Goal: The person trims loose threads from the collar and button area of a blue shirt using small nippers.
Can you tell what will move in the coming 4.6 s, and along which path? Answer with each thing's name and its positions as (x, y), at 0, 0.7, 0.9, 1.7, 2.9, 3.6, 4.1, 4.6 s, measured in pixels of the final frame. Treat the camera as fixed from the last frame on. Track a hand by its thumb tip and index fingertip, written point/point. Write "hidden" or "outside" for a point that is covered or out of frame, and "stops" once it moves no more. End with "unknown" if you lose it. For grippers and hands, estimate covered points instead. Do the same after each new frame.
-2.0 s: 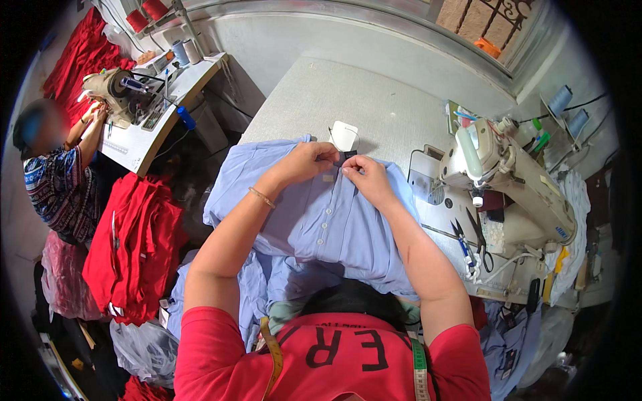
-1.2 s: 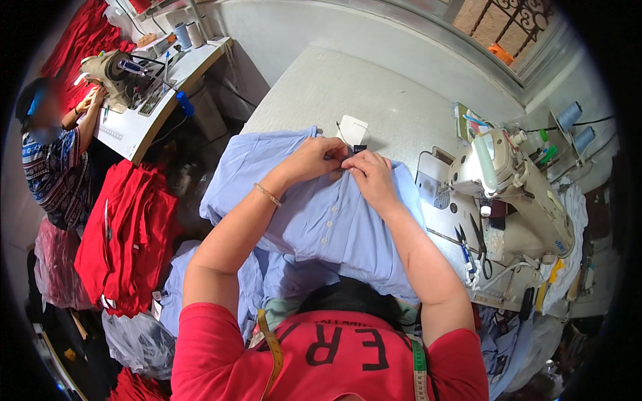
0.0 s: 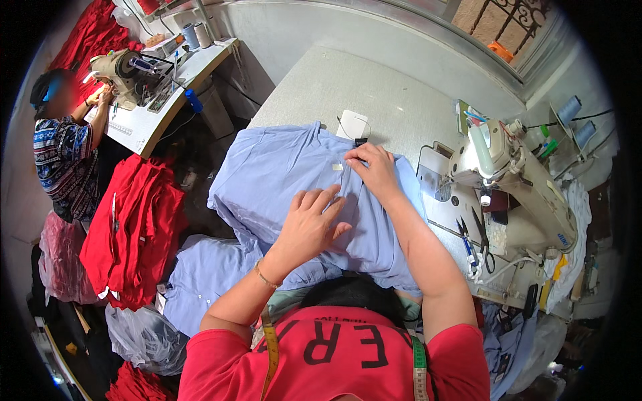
left hand: (345, 225)/(343, 200) (343, 230)/(340, 208) (343, 230)/(340, 207) (320, 217)/(324, 206) (332, 189)/(330, 167) (332, 190)/(331, 157) (350, 180)/(344, 169) (349, 171)/(347, 170)
right hand: (350, 162)/(348, 160) (353, 163)/(349, 154) (351, 164)/(350, 158) (352, 181)/(352, 165) (342, 173)/(342, 165) (344, 169)/(343, 162) (352, 162)/(354, 155) (355, 163)/(354, 154)

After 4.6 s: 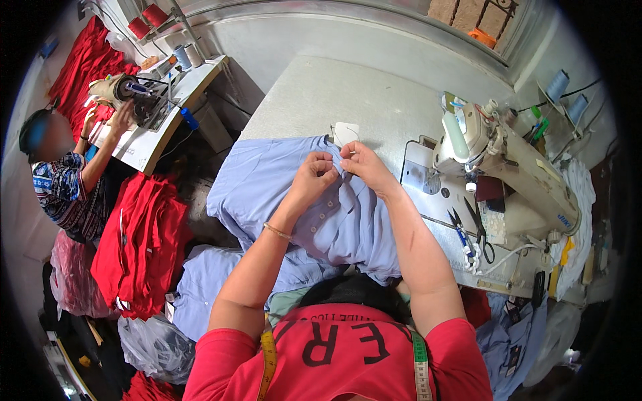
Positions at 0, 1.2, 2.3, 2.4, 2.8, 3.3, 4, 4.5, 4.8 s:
light blue buttoned shirt: (306, 209) (296, 209) (296, 213) (300, 212) (283, 229) (269, 162) (345, 162) (328, 162) (323, 164)
small white sticker: (329, 163) (229, 131) hidden hidden hidden hidden hidden hidden hidden
left hand: (337, 172)/(335, 172) (228, 132)/(231, 136) (307, 212)/(308, 205) (308, 211)/(310, 203) (226, 178)/(223, 169) (259, 3)/outside (365, 204)/(363, 181) (373, 204)/(372, 203) (365, 200)/(366, 200)
right hand: (341, 164)/(340, 155) (357, 176)/(351, 170) (335, 221)/(339, 210) (329, 230)/(337, 218) (304, 226)/(301, 219) (331, 55)/(324, 43) (383, 206)/(374, 170) (384, 216)/(378, 172) (384, 201)/(377, 170)

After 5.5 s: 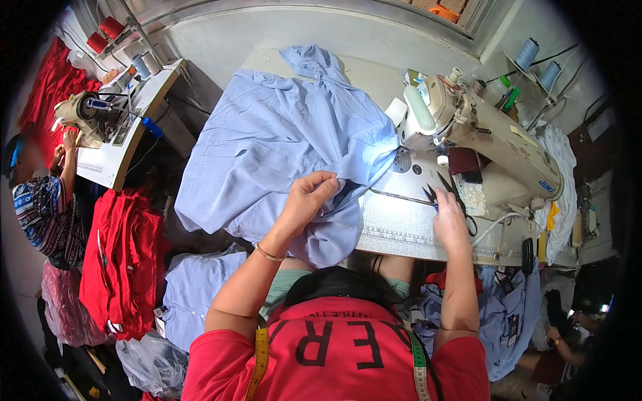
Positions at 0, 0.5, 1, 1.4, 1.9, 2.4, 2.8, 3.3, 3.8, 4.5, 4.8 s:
blue-handled thread nippers: (433, 198) (392, 200) (370, 190) (369, 190) (369, 190) (358, 186) stops
left hand: (334, 182)/(338, 185) (344, 179)/(349, 186) stops
right hand: (443, 210)/(438, 193) (396, 204)/(391, 194) (371, 200)/(376, 187) (370, 200)/(376, 189) (365, 199)/(373, 190) (361, 194)/(366, 186) stops

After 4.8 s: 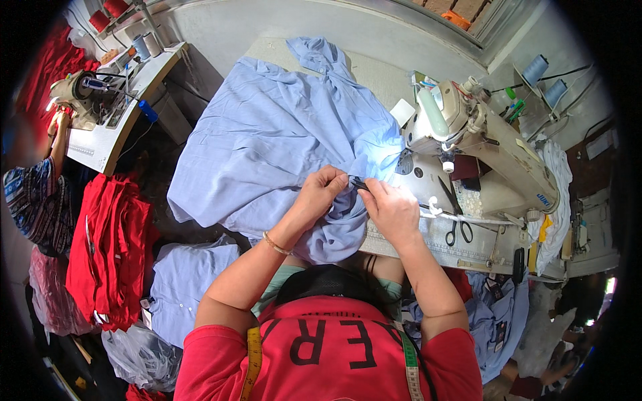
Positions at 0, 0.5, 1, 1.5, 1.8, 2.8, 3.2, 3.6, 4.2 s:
blue-handled thread nippers: (361, 184) (364, 187) (357, 185) (358, 185) (358, 186) (366, 184) (387, 185) (368, 189) (364, 189)

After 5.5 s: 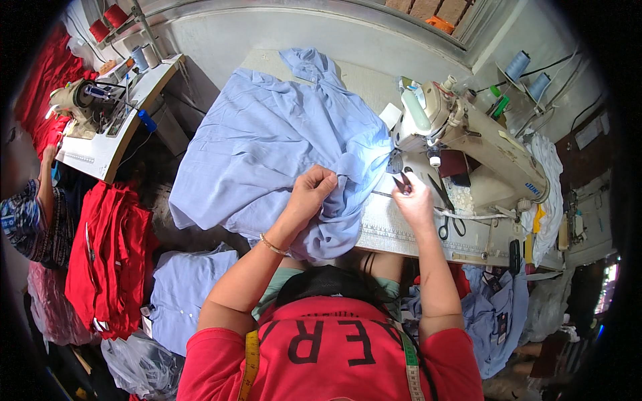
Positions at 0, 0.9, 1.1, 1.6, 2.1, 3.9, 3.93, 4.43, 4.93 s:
light blue buttoned shirt: (281, 152) (281, 152) (280, 152) (281, 153) (284, 152) (287, 154) (287, 153) (291, 154) (303, 153)
blue-handled thread nippers: (404, 184) (359, 188) (356, 189) (358, 190) (369, 184) (425, 200) stops
small white button: hidden hidden hidden hidden hidden (332, 176) (332, 175) (346, 181) (376, 199)
left hand: (335, 178)/(336, 184) (337, 179)/(339, 185) (337, 178)/(339, 184) (338, 179)/(340, 186) (341, 180)/(342, 187) (347, 188)/(347, 184) (345, 187)/(345, 182) (342, 183)/(342, 180) (374, 205)/(374, 204)
right hand: (394, 189)/(399, 182) (349, 192)/(355, 188) (347, 193)/(352, 188) (348, 194)/(351, 189) (364, 190)/(361, 187) (358, 187)/(354, 182) (358, 187)/(354, 182) (368, 190)/(367, 181) (381, 201)/(380, 201)

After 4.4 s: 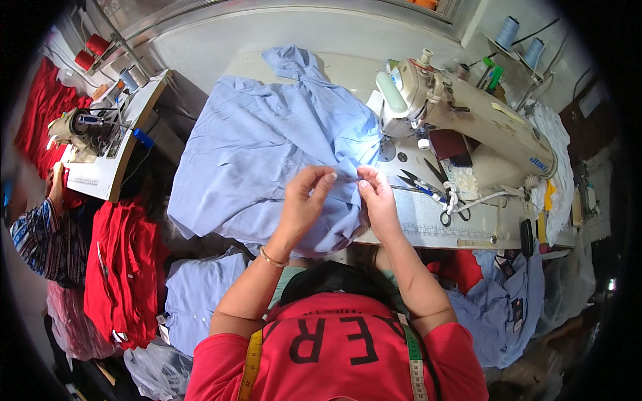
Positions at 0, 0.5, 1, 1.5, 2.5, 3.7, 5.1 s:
blue-handled thread nippers: (422, 186) (422, 186) (422, 186) (422, 186) (422, 186) (412, 181) (351, 182)
small white button: (333, 175) (367, 190) hidden hidden hidden hidden hidden
left hand: (329, 178)/(330, 175) (366, 196)/(367, 195) (342, 188)/(342, 185) (322, 193)/(323, 181) (324, 184)/(322, 181) (312, 172)/(321, 172) (330, 177)/(332, 173)
right hand: (359, 182)/(358, 173) (373, 192)/(372, 192) (476, 172)/(475, 169) (356, 202)/(366, 172) (348, 189)/(342, 160) (416, 185)/(406, 166) (348, 191)/(354, 181)

